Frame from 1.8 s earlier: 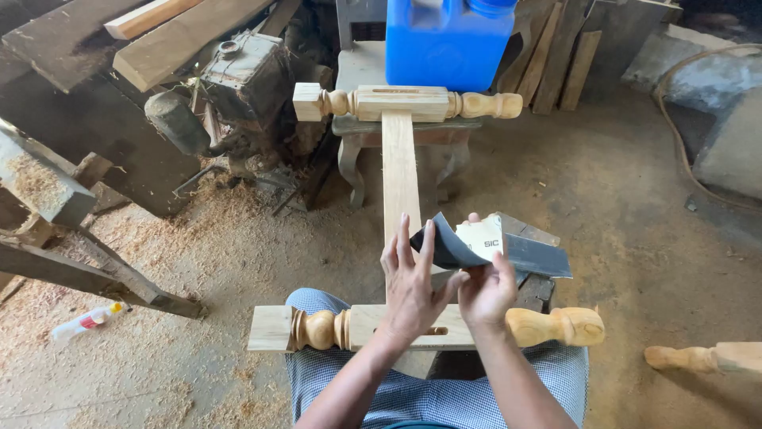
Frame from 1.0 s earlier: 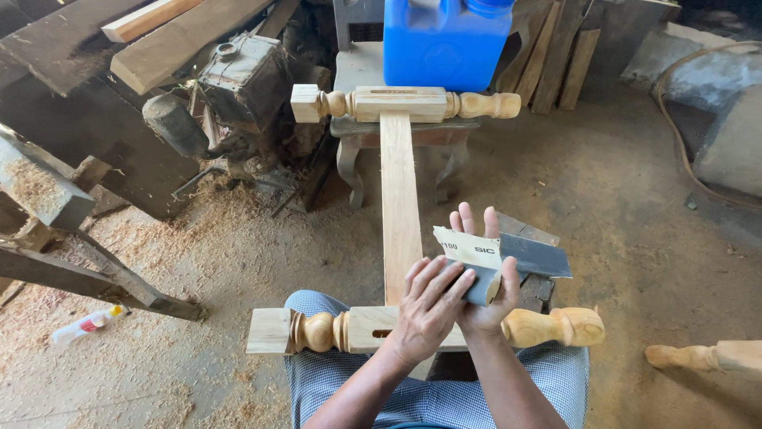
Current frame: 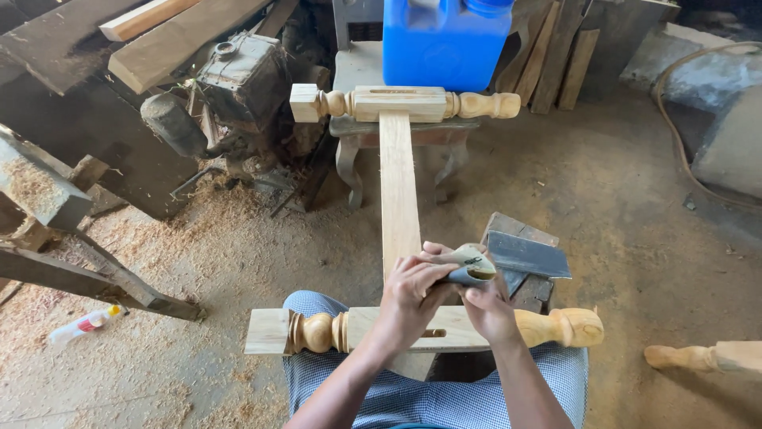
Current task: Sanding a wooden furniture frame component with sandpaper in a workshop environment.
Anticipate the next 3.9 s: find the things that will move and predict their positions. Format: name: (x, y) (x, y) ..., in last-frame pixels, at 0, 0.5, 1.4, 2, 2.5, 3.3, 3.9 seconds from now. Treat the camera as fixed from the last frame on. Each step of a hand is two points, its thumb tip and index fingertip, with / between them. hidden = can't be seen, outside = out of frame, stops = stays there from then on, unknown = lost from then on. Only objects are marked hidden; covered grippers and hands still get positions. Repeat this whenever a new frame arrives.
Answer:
folded dark grey sandpaper piece: (467, 267) (464, 258) (431, 267) (421, 252) (423, 257) (409, 253) (411, 196)
left hand: (454, 290)/(460, 268) (455, 276)/(441, 257) (427, 251)/(424, 249) (417, 248)/(421, 246) (421, 253)/(424, 242) (408, 271)/(408, 243) (409, 204)/(404, 182)
right hand: (464, 294)/(458, 250) (462, 276)/(464, 267) (428, 267)/(431, 258) (422, 264)/(427, 248) (429, 246)/(430, 245) (426, 275)/(428, 266) (429, 279)/(432, 277)

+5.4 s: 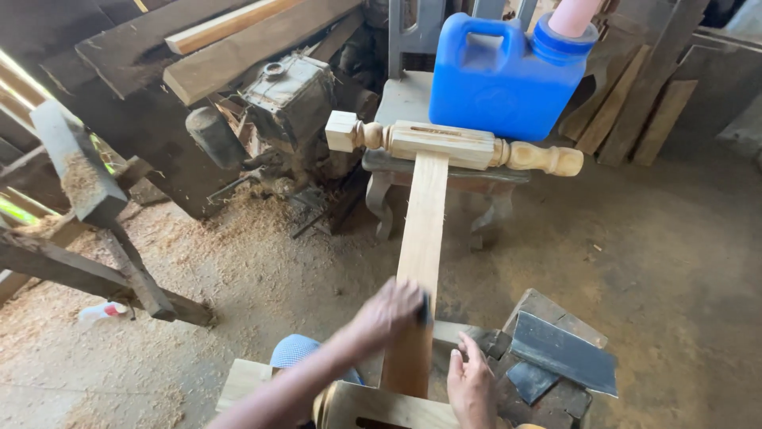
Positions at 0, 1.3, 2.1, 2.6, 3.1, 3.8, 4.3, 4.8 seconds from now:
folded dark grey sandpaper piece: (423, 307) (434, 234) (422, 304) (436, 267) (435, 250) (414, 346) (439, 247) (426, 254)
left hand: (411, 309)/(422, 293) (421, 240)/(436, 224) (416, 318)/(422, 290) (426, 274)/(435, 259) (430, 256)/(435, 247) (405, 359)/(417, 333) (434, 249)/(436, 241) (414, 259)/(422, 249)

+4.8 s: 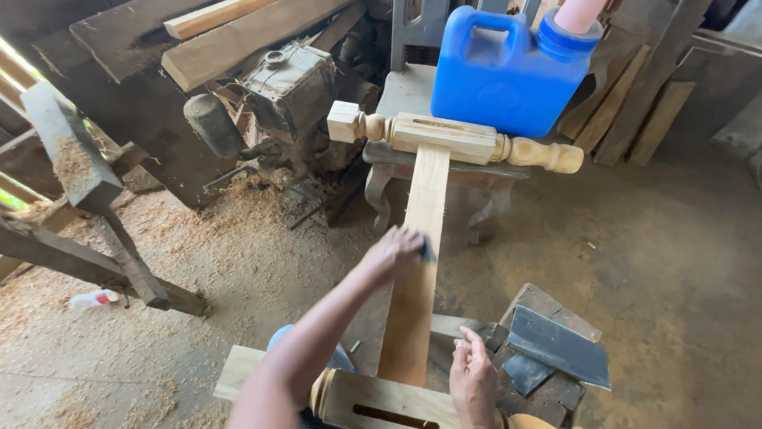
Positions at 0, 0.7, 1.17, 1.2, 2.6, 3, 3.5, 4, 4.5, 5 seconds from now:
folded dark grey sandpaper piece: (425, 248) (407, 330) (423, 309) (420, 327) (396, 354) (397, 354) (400, 302) (414, 356) (423, 314) (424, 292)
left hand: (413, 253)/(422, 243) (397, 340)/(409, 321) (417, 313)/(418, 310) (416, 335)/(413, 330) (387, 361)/(382, 343) (386, 359)/(381, 347) (395, 307)/(393, 295) (294, 326)/(288, 327) (292, 327)/(286, 336) (290, 329)/(283, 340)
right hand: (462, 348)/(464, 331) (461, 346)/(462, 331) (464, 350)/(467, 335) (463, 350)/(467, 335) (393, 373)/(395, 343) (395, 368)/(405, 331) (393, 321)/(389, 295) (402, 371)/(405, 338) (407, 329)/(430, 300) (411, 303)/(433, 278)

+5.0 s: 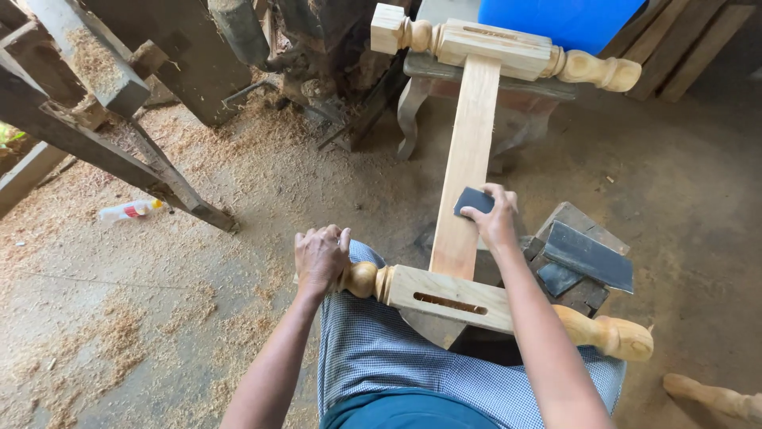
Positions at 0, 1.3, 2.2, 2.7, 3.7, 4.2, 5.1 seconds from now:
folded dark grey sandpaper piece: (474, 203) (447, 169) (434, 252) (445, 208) (443, 250) (458, 104) (450, 147)
right hand: (460, 213)/(484, 190) (445, 179)/(452, 163) (426, 263)/(431, 238) (435, 219)/(446, 202) (436, 261)/(440, 238) (455, 115)/(464, 104) (445, 155)/(460, 140)

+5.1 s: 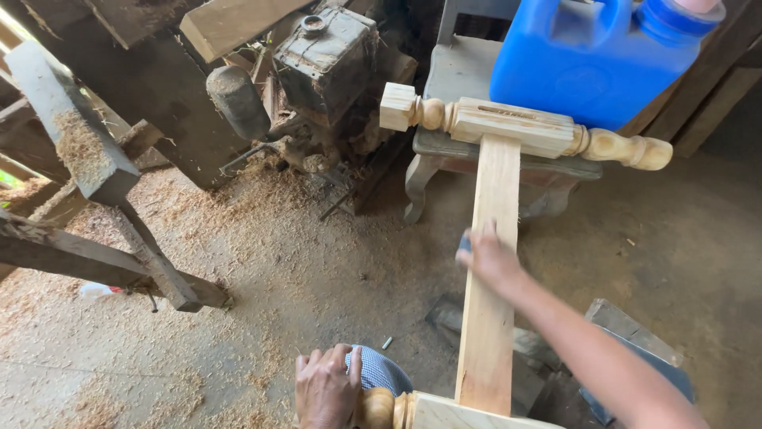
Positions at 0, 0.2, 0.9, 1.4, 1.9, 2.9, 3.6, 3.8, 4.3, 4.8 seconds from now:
folded dark grey sandpaper piece: (466, 243) (474, 182) (465, 298) (471, 216) (486, 361) (478, 318) (489, 300) (481, 364) (471, 367) (467, 354)
right hand: (460, 252)/(476, 234) (472, 190)/(481, 173) (455, 305)/(460, 284) (471, 221)/(470, 196) (485, 381)/(472, 354) (477, 329)/(466, 312) (480, 316)/(477, 300) (472, 386)/(467, 363) (470, 380)/(458, 359) (461, 373)/(468, 338)

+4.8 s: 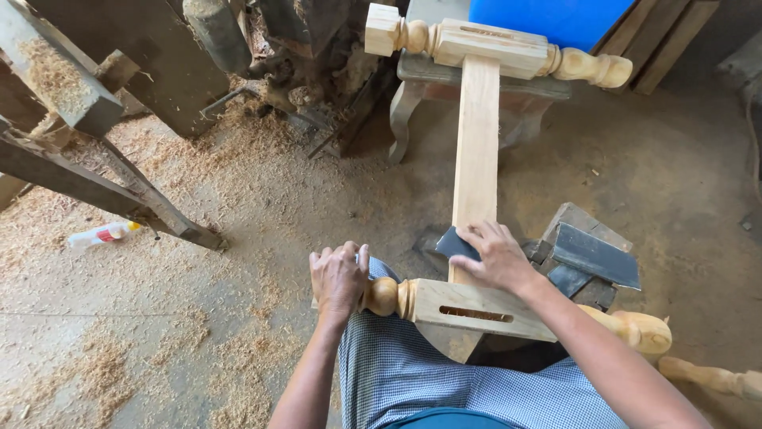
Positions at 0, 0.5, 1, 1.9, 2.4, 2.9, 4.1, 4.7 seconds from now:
folded dark grey sandpaper piece: (456, 245) (469, 226) (452, 263) (441, 250) (442, 246) (450, 261) (453, 263) (445, 241)
right hand: (451, 261)/(457, 234) (479, 232)/(469, 217) (457, 271)/(443, 251) (450, 255)/(436, 246) (446, 250)/(434, 238) (454, 266)/(433, 245) (453, 263)/(438, 252) (450, 230)/(448, 227)

